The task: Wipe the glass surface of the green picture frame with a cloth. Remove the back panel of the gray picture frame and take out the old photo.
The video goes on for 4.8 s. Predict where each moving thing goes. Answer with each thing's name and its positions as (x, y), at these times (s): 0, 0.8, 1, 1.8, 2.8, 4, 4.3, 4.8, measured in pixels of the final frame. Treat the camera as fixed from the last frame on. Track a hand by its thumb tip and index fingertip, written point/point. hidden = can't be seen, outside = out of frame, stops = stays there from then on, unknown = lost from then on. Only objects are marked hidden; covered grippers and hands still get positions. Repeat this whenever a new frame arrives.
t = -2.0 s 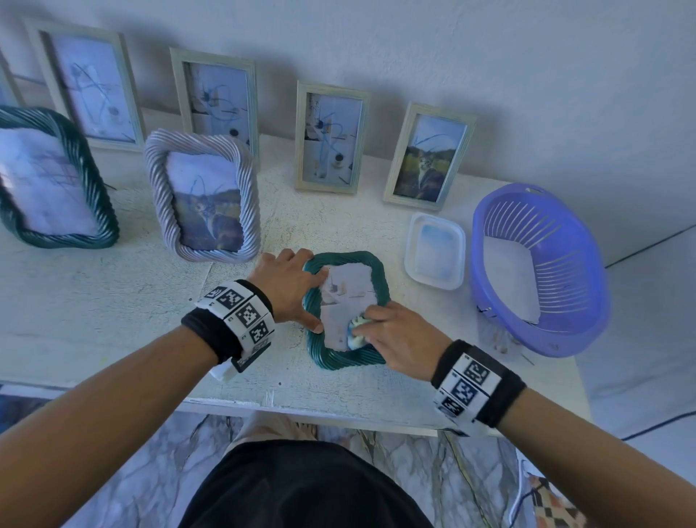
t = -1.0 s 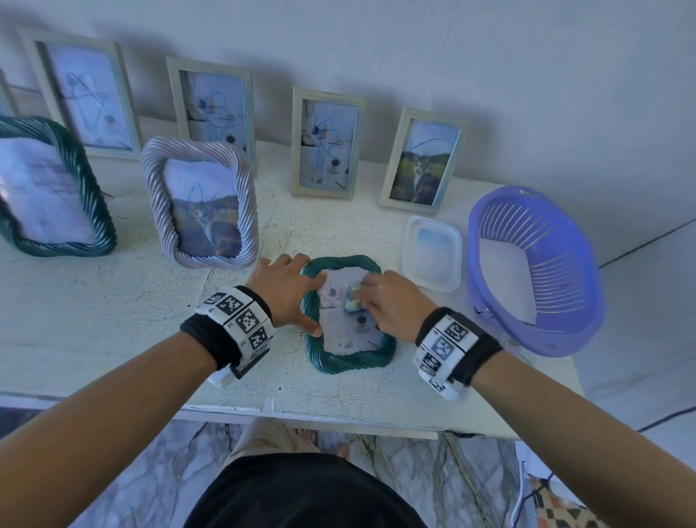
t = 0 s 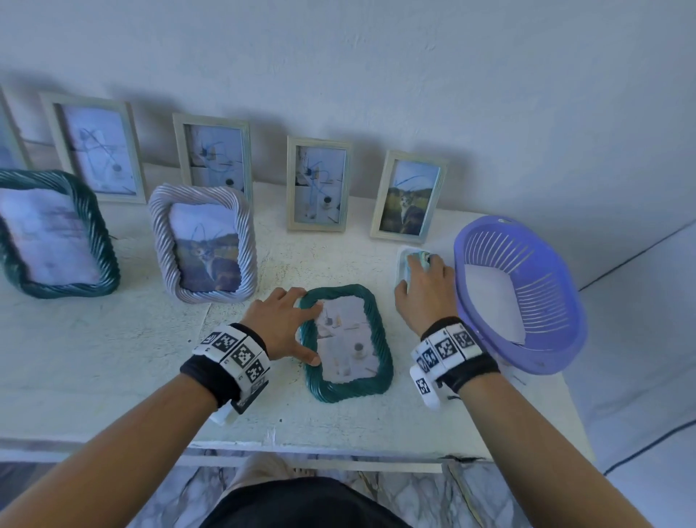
green rope-edged picture frame: (346, 342) (332, 320) (330, 309) (341, 285) (346, 254) stops
blue and pale green cloth: (415, 262) (422, 282) stops
gray rope-edged picture frame: (203, 244) (203, 244) (203, 244) (203, 244) (203, 244) (285, 325) (329, 364) (331, 392)
photo of a cat in a landscape: (206, 247) (206, 247) (206, 247) (206, 247) (206, 247) (286, 323) (324, 358) hidden
left hand: (321, 361)/(321, 303) (342, 297)/(330, 289) (348, 294)/(336, 277) (343, 297)/(298, 234) (299, 255)/(294, 230) (240, 302)/(239, 268) (349, 364)/(304, 298) (331, 375)/(329, 352)
right hand: (403, 284)/(410, 263) (363, 306)/(352, 305) (343, 316)/(346, 301) (387, 249)/(347, 253) (404, 223)/(384, 233) (334, 300)/(322, 307) (365, 343)/(352, 346) (395, 349)/(377, 352)

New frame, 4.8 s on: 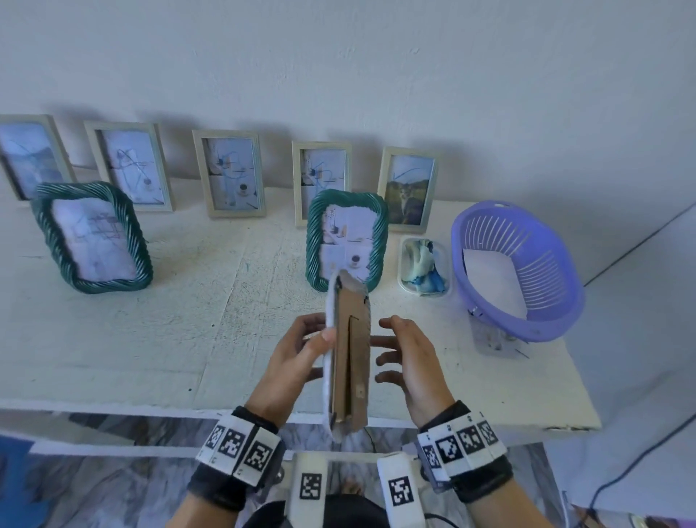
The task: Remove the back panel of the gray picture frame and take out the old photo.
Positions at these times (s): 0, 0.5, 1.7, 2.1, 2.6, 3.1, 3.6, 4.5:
brown back panel with stand: (352, 357) (334, 359) stops
left hand: (331, 333)/(333, 321) (294, 342)/(291, 346) (298, 326)/(290, 326) (316, 304)/(295, 308) (315, 322)/(300, 311) (334, 377)/(302, 308) (334, 374)/(302, 307) (299, 391)/(300, 325)
right hand: (393, 318)/(378, 323) (374, 337)/(369, 332) (344, 367)/(346, 332) (343, 367)/(346, 332) (342, 367)/(347, 335) (387, 397)/(355, 401) (381, 393)/(374, 402) (339, 365)/(347, 366)

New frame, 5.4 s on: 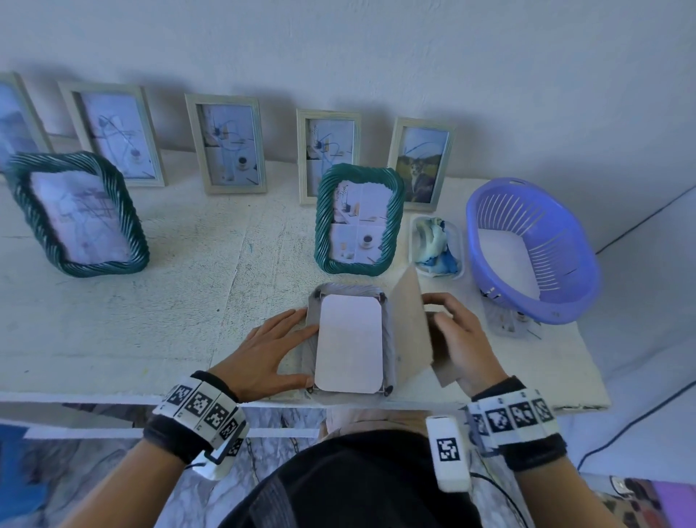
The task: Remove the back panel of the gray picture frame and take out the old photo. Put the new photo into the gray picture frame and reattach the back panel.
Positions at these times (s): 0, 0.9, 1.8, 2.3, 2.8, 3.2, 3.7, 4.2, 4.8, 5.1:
brown back panel with stand: (415, 327) (435, 343) stops
photo of a cat in a landscape: (350, 343) (350, 342) (410, 304) (490, 342) (504, 347) (502, 312) (503, 318) stops
white-backed photo with rounded corners: (508, 262) (508, 262) (508, 262) (508, 262) (508, 262) (508, 262) (508, 262) (499, 270) (503, 262) (508, 237)
left hand: (314, 380)/(319, 323) (317, 380)/(320, 321) (317, 381)/(319, 323) (401, 313)/(404, 282) (492, 275)/(490, 266) (487, 278)/(489, 264) (483, 284)/(483, 259) (476, 294)/(486, 258) (472, 296)/(488, 257) (475, 277)/(480, 246)
right hand: (431, 317)/(415, 305) (342, 395)/(347, 357) (436, 334)/(417, 305) (525, 375)/(510, 348) (529, 380)/(517, 355) (526, 329)/(521, 316) (609, 283)/(608, 291) (505, 269)/(497, 241) (514, 236)/(506, 216) (529, 200)/(525, 188)

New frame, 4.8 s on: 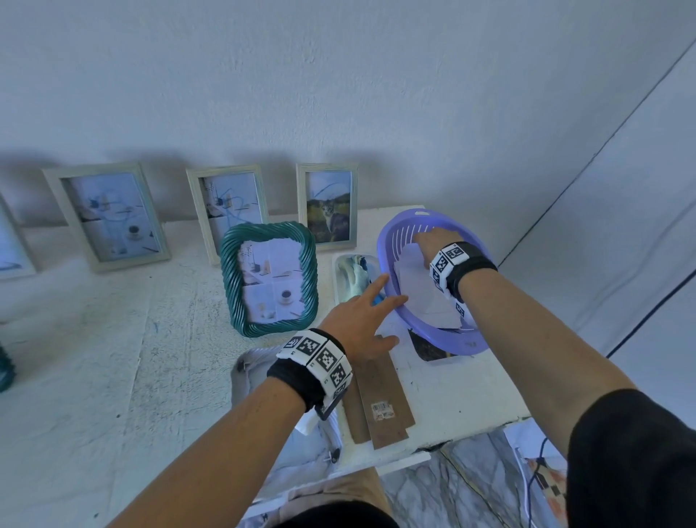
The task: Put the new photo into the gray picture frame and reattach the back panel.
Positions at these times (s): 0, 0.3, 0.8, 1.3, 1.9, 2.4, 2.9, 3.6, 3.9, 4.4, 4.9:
white-backed photo with rounded corners: (426, 286) (423, 266) (314, 307) (266, 401) (272, 419) (270, 430) (267, 436) (267, 443) (267, 443) (264, 445) (257, 456)
left hand: (399, 335)/(407, 292) (395, 318)/(396, 283) (285, 315)/(292, 306) (242, 414)/(240, 407) (253, 425)/(242, 410) (255, 431)/(248, 389) (257, 428)/(248, 388) (270, 453)/(264, 406) (269, 447)/(263, 403) stops
right hand: (431, 261)/(421, 242) (433, 229)/(429, 217) (337, 272)/(348, 258) (302, 406)/(313, 397) (312, 414)/(313, 387) (309, 418)/(314, 401) (310, 419)/(321, 419) (331, 477)/(345, 469) (323, 450)/(334, 445) (328, 448)/(336, 446) (328, 454)/(330, 454)

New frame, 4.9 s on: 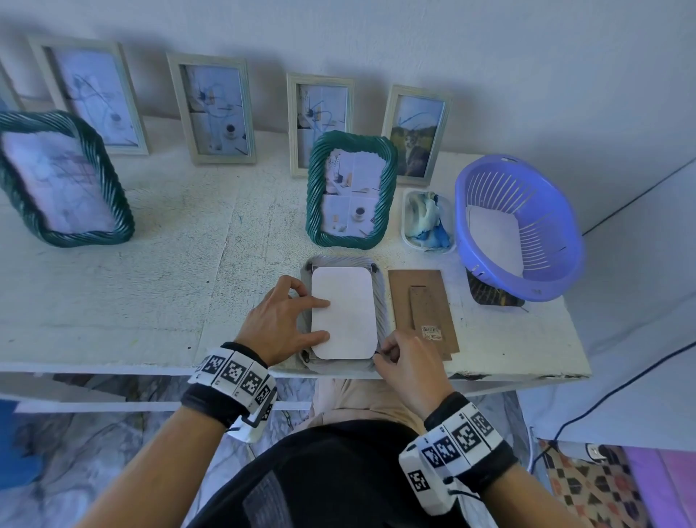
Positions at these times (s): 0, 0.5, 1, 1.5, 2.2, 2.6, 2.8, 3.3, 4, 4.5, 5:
brown back panel with stand: (422, 312) (422, 312) (422, 312) (422, 312) (422, 312) (420, 313) (421, 312) (355, 313) (343, 315) stops
white-backed photo with rounded corners: (343, 312) (342, 319) (341, 319) (339, 318) (339, 319) (324, 323) (324, 323) (324, 323) hidden hidden hidden
left hand: (328, 334)/(325, 301) (329, 334)/(326, 301) (328, 333)/(326, 300) (328, 334)/(326, 300) (329, 334)/(327, 301) (328, 335)/(326, 301) (329, 333)/(327, 300) (311, 313)/(316, 293) (306, 314)/(314, 297) (332, 325)/(339, 303) (345, 338)/(351, 318)
right hand: (377, 354)/(378, 354) (374, 355)/(379, 359) (372, 341)/(368, 331) (370, 347)/(376, 343) (378, 351)/(381, 355) (408, 311)/(432, 302) (410, 315)/(439, 310) (340, 312)/(374, 300) (324, 315)/(360, 296) (379, 326)/(385, 329) (377, 353)/(384, 351)

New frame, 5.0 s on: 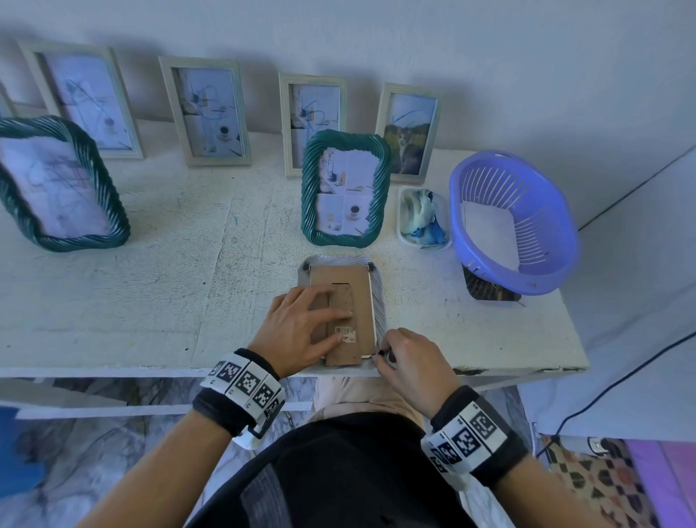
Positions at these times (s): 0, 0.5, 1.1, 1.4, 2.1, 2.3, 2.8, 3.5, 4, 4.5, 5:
gray rope-edged picture frame: (341, 314) (341, 314) (341, 314) (341, 314) (341, 314) (341, 314) (341, 314) (341, 314) (341, 314) (341, 314) (325, 302)
brown back panel with stand: (341, 314) (341, 314) (341, 313) (341, 313) (341, 313) (341, 313) (341, 313) (341, 313) (341, 313) (341, 313) (328, 304)
left hand: (342, 335)/(348, 316) (342, 337)/(347, 317) (322, 321)/(329, 309) (302, 353)/(296, 352) (301, 365)/(311, 353) (304, 336)/(308, 332) (353, 315)/(352, 287) (320, 284)/(310, 268) (310, 275)/(308, 266) (306, 283)/(308, 266) (299, 272)/(290, 251)
right hand: (375, 350)/(382, 348) (377, 354)/(381, 354) (357, 365)/(353, 333) (349, 372)/(344, 332) (350, 369)/(343, 331) (346, 355)/(343, 315) (372, 295)/(372, 271) (350, 309)/(354, 283) (351, 314)/(353, 281) (351, 314)/(353, 281) (320, 292)/(324, 274)

